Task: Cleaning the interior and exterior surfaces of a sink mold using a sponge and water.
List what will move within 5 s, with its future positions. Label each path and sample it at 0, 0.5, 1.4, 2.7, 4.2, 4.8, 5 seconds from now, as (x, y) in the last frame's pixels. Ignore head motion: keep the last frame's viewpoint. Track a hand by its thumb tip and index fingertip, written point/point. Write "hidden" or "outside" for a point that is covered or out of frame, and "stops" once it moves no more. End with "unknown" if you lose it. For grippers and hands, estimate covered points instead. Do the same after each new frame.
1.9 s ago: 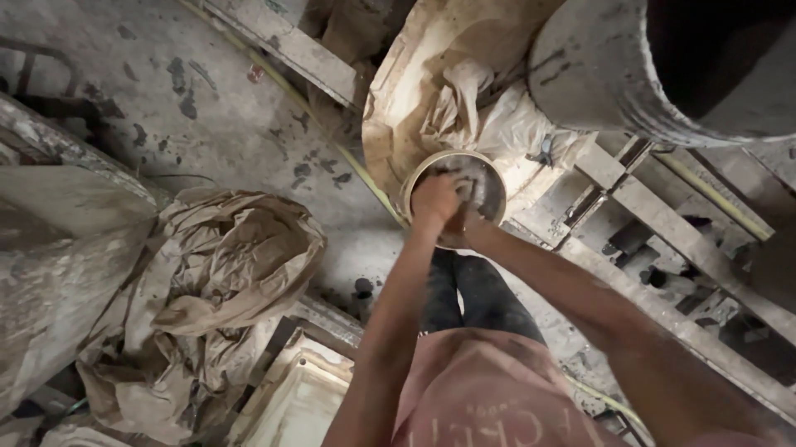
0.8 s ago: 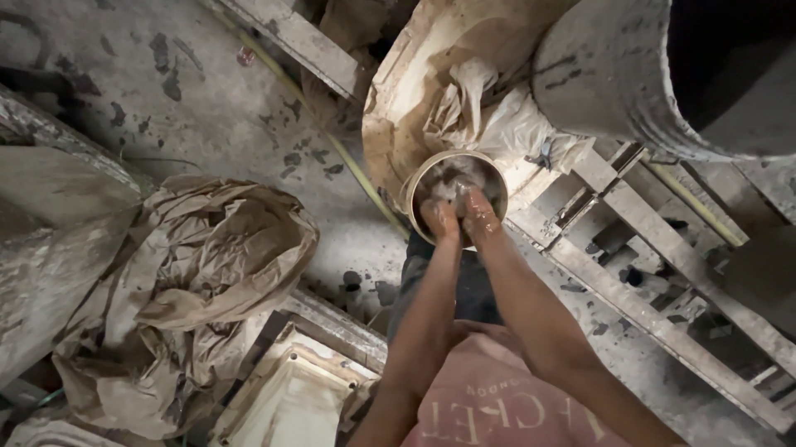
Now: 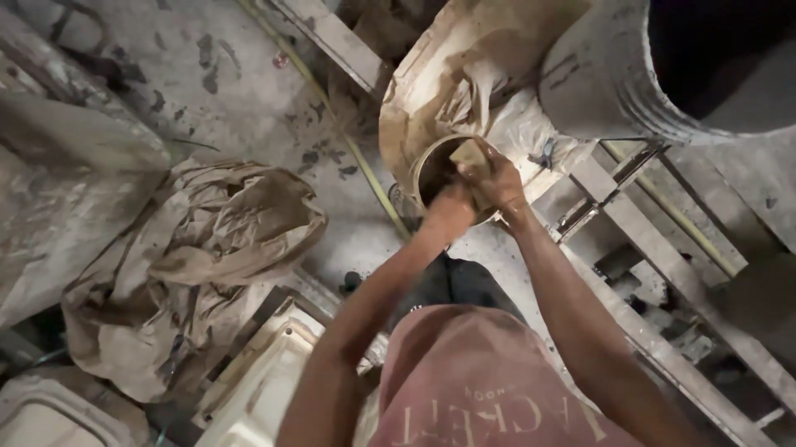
tan rectangular sponge: (473, 168) (482, 164) (521, 154) (510, 192) (594, 288) (581, 192) (427, 92)
left hand: (457, 196)/(457, 186) (475, 122)/(478, 103) (472, 204)/(494, 191) (533, 207)/(554, 183) (595, 289)/(615, 268) (583, 217)/(595, 202) (431, 101)/(445, 83)
right hand: (463, 162)/(465, 150) (476, 202)/(476, 183) (521, 157)/(498, 138) (537, 153)/(475, 131) (559, 0)/outside (425, 128)/(417, 113) (425, 156)/(399, 137)

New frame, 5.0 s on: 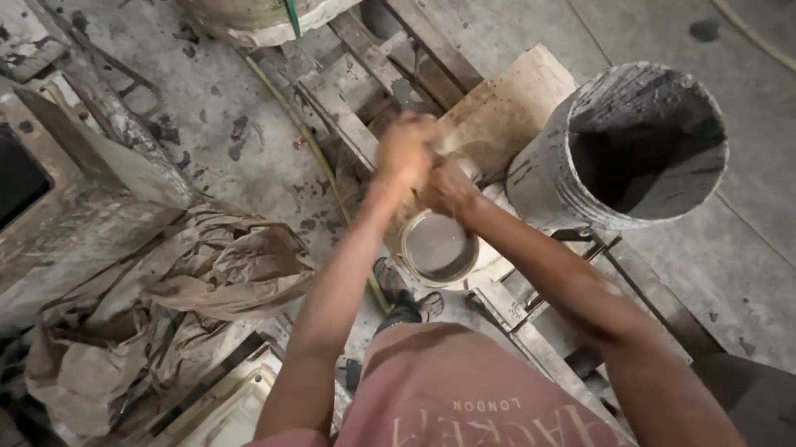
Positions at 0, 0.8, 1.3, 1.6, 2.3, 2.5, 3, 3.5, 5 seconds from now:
tan rectangular sponge: (429, 139) (503, 244) (486, 188) (495, 282) (441, 218) (470, 244) (449, 221) (447, 253) (441, 237)
left hand: (431, 145)/(442, 135) (490, 206)/(499, 193) (468, 154)/(475, 140) (498, 238)/(512, 240) (437, 194)/(452, 191) (466, 227)/(463, 205) (435, 202)/(438, 199) (434, 247)/(430, 249) (432, 236)/(431, 231)
right hand: (422, 186)/(405, 170) (612, 1)/outside (572, 6)/outside outside (534, 31)/(503, 24) (478, 72)/(464, 74) (446, 213)/(457, 197) (443, 243)/(448, 237) (444, 228)/(443, 225)

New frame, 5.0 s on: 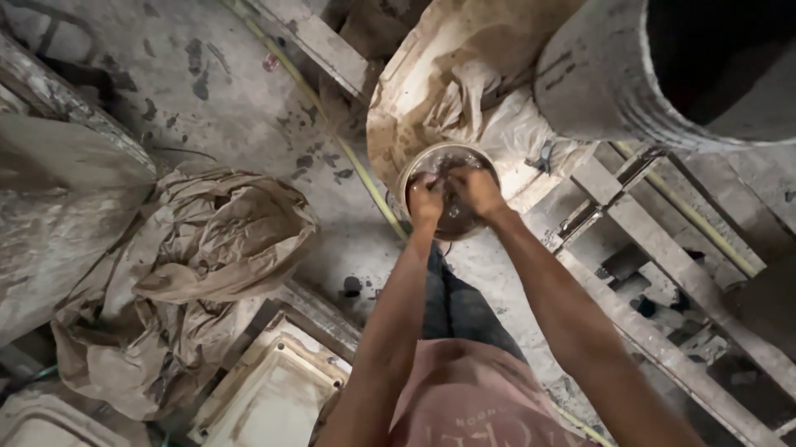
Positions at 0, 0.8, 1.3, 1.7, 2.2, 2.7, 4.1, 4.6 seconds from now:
left hand: (438, 184)/(436, 178) (435, 186)/(429, 181) (432, 181)/(439, 180) (455, 207)/(440, 188) (430, 185)/(441, 181) (440, 180)/(445, 177) (448, 177)/(443, 177) (445, 174)/(444, 182)
right hand: (450, 180)/(449, 175) (445, 188)/(448, 181) (445, 196)/(434, 186) (438, 195)/(430, 191) (440, 189)/(434, 181) (441, 187)/(434, 178) (444, 181)/(441, 182) (448, 176)/(446, 182)

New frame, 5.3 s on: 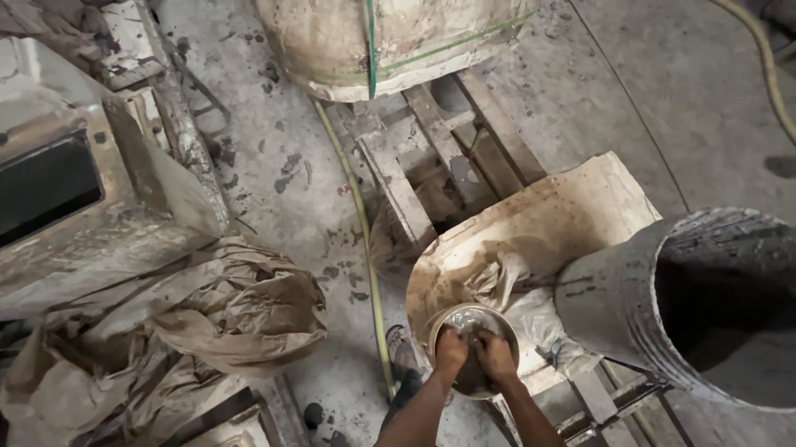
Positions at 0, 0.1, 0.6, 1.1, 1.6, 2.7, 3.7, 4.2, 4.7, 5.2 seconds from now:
left hand: (465, 334)/(466, 331) (465, 336)/(465, 331) (467, 339)/(465, 331) (469, 337)/(468, 330) (468, 339)/(467, 333) (460, 339)/(464, 333) (439, 344)/(435, 338) unknown
right hand: (474, 339)/(475, 334) (476, 339)/(475, 332) (476, 340)/(477, 337) (478, 337)/(482, 334) (473, 341)/(471, 336) (467, 342)/(472, 336) (452, 358)/(455, 357) (448, 358)/(449, 353) (445, 362)/(450, 362) (449, 352)/(454, 350)

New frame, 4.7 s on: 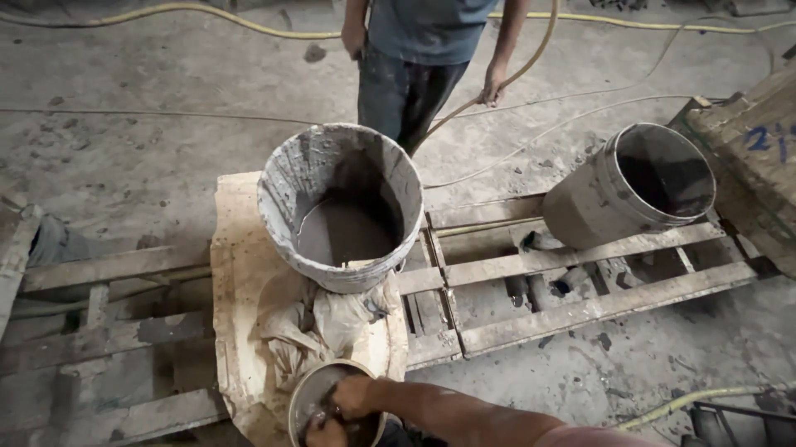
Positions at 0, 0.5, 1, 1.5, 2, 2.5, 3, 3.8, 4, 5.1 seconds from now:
tan rectangular sponge: hidden hidden hidden hidden hidden (330, 388) (327, 393) (324, 393) (327, 390) (349, 399)
left hand: (327, 425)/(321, 422) (322, 406)/(313, 403) (326, 412)/(313, 396) (324, 413)/(313, 395) (317, 402)/(311, 393) (326, 394)/(316, 384) (325, 399)/(319, 397) (324, 396)/(313, 400) (333, 393)/(322, 396) (300, 437)/(277, 445)
right hand: (346, 417)/(350, 409) (337, 411)/(339, 402) (332, 413)/(326, 413) (335, 412)/(334, 408) (332, 406)/(329, 403) (334, 390)/(324, 387) (325, 394)/(314, 389) (320, 395)/(320, 385) (324, 395)/(321, 388) (346, 410)/(339, 389)

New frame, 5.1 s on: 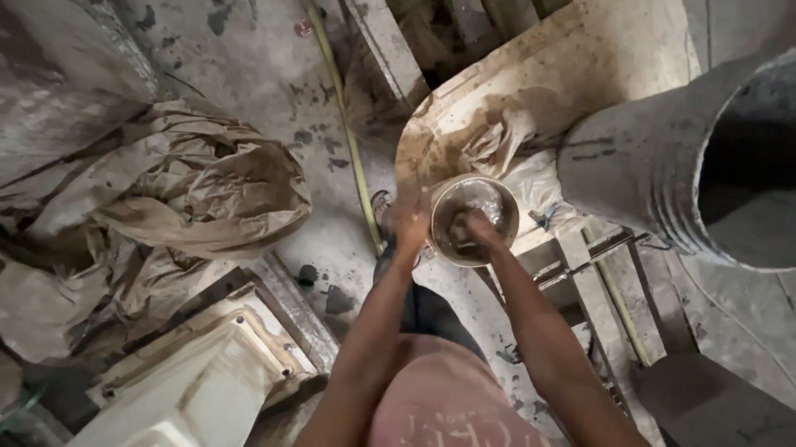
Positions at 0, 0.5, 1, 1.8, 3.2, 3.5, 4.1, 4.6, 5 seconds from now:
tan rectangular sponge: (460, 228) (482, 212) hidden hidden outside outside outside outside outside
small cream pail with handle: (474, 221) (471, 235) (456, 248) outside outside outside outside outside outside
left hand: (430, 202)/(413, 182) (434, 239)/(428, 240) (477, 228)/(469, 223) outside/(426, 441) outside outside outside outside outside
right hand: (453, 231)/(464, 215) (471, 218)/(477, 213) (441, 202)/(453, 182) (432, 347)/(425, 345) outside outside outside outside outside

